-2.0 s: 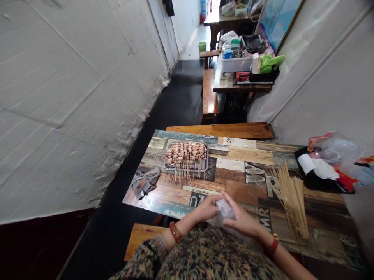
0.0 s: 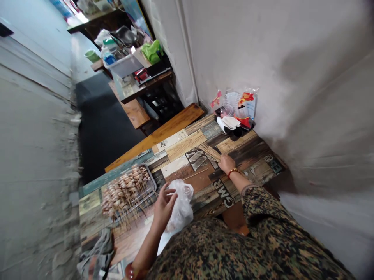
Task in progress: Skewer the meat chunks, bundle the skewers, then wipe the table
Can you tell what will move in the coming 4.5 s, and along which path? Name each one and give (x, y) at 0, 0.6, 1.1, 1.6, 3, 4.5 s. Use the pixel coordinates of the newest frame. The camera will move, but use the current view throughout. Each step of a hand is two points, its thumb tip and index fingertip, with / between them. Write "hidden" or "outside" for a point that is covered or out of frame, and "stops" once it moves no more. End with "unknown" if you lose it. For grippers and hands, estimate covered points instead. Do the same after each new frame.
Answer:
bundle of bamboo skewers: (216, 157) (213, 158) (220, 163) (221, 161) (230, 159) (188, 176)
left hand: (177, 193)/(170, 183) (193, 177)/(194, 176) (196, 177)/(197, 179) (201, 179)/(203, 179) (197, 183)/(200, 178) (193, 166)/(189, 169)
right hand: (221, 162)/(222, 159) (219, 164)/(220, 162) (220, 162)/(222, 160) (227, 158)/(225, 158) (234, 173)/(235, 173) (191, 198)/(191, 189)

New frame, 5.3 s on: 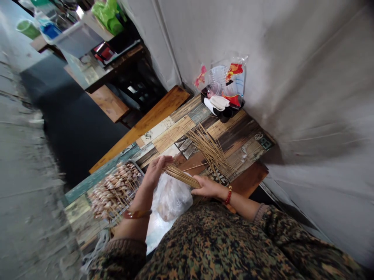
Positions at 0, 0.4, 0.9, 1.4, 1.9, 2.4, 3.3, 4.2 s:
bundle of bamboo skewers: (183, 177) (184, 166) (170, 167) (171, 168) (175, 169) (169, 175) (149, 180) (159, 208)
left hand: (166, 156)/(172, 158) (167, 158)/(170, 153) (154, 154)/(154, 159) (162, 156)/(163, 163) (175, 160)/(176, 164) (168, 164)/(169, 169) (151, 167)/(151, 174) (166, 200)/(163, 196)
right hand: (192, 194)/(191, 186) (187, 182)/(186, 177) (195, 157)/(186, 164) (190, 178)/(188, 175) (181, 171)/(179, 178) (178, 180)/(176, 180) (191, 182)/(193, 184) (188, 165)/(184, 167)

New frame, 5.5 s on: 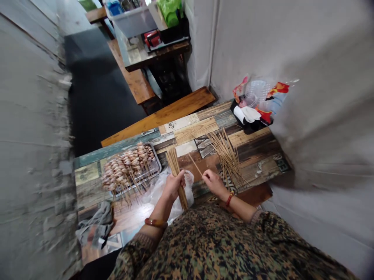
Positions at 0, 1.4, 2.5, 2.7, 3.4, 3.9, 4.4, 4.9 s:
bundle of bamboo skewers: (177, 178) (183, 175) (177, 155) (175, 163) (164, 162) (165, 165) (170, 167) (168, 169)
left hand: (187, 171)/(183, 173) (190, 167)/(188, 174) (186, 147)/(184, 152) (179, 152)/(178, 155) (169, 155)/(169, 155) (172, 157)/(172, 162) (168, 153)/(166, 157) (168, 155)/(166, 159)
right hand: (204, 176)/(203, 178) (221, 148)/(221, 147) (187, 158)/(180, 146) (184, 164)/(176, 154) (178, 168)/(169, 149) (173, 172)/(168, 159) (207, 175)/(207, 174) (206, 178)/(207, 176)

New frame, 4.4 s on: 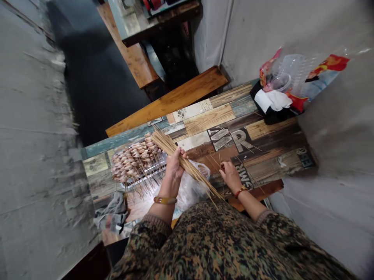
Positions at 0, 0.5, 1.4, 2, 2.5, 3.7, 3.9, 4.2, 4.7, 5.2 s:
bundle of bamboo skewers: (184, 163) (182, 164) (192, 160) (209, 158) (208, 159) (210, 151) (208, 151) (208, 151) (206, 152) (208, 154)
left hand: (182, 146)/(179, 151) (182, 149)/(179, 153) (194, 145)/(190, 149) (209, 141)/(203, 145) (207, 141)/(201, 146) (208, 135)/(203, 141) (207, 135)/(202, 141) (206, 135)/(201, 141) (205, 136)/(200, 142) (207, 137)/(204, 143)
right hand: (222, 168)/(221, 167) (220, 171)/(221, 169) (233, 168)/(232, 169) (243, 154)/(242, 155) (238, 136)/(237, 138) (239, 126)/(237, 129) (235, 131)/(235, 130) (236, 134)/(236, 136) (241, 107)/(242, 106) (229, 125)/(225, 127)

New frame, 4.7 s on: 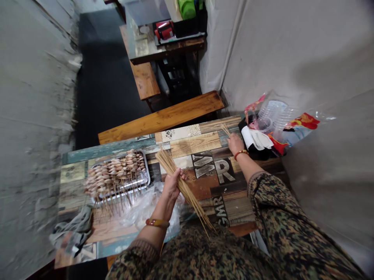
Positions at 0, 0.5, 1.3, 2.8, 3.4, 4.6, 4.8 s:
bundle of bamboo skewers: (181, 184) (183, 187) (176, 191) (166, 168) (167, 194) (192, 205) (188, 205)
left hand: (182, 168)/(179, 171) (184, 170)/(182, 173) (181, 178)/(179, 178) (183, 173)/(183, 169) (184, 221)/(182, 197) (207, 229)/(202, 214) (203, 226)/(199, 215)
right hand: (228, 139)/(230, 138) (212, 157)/(209, 157) (185, 191)/(177, 184) (174, 173)/(169, 167) (174, 200)/(175, 198) (184, 212)/(182, 204) (185, 206)/(184, 204)

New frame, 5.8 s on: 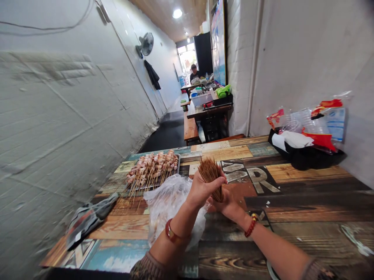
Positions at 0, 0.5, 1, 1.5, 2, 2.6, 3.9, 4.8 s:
bundle of bamboo skewers: (213, 178) (214, 176) (213, 173) (211, 172) (205, 176) (234, 156) (177, 188) (205, 272)
left hand: (227, 180)/(222, 173) (228, 175)/(224, 170) (225, 169)/(220, 171) (225, 168)/(220, 168) (219, 169)/(214, 172) (212, 255)/(223, 228) (211, 202)/(213, 179) (245, 265)/(238, 257)

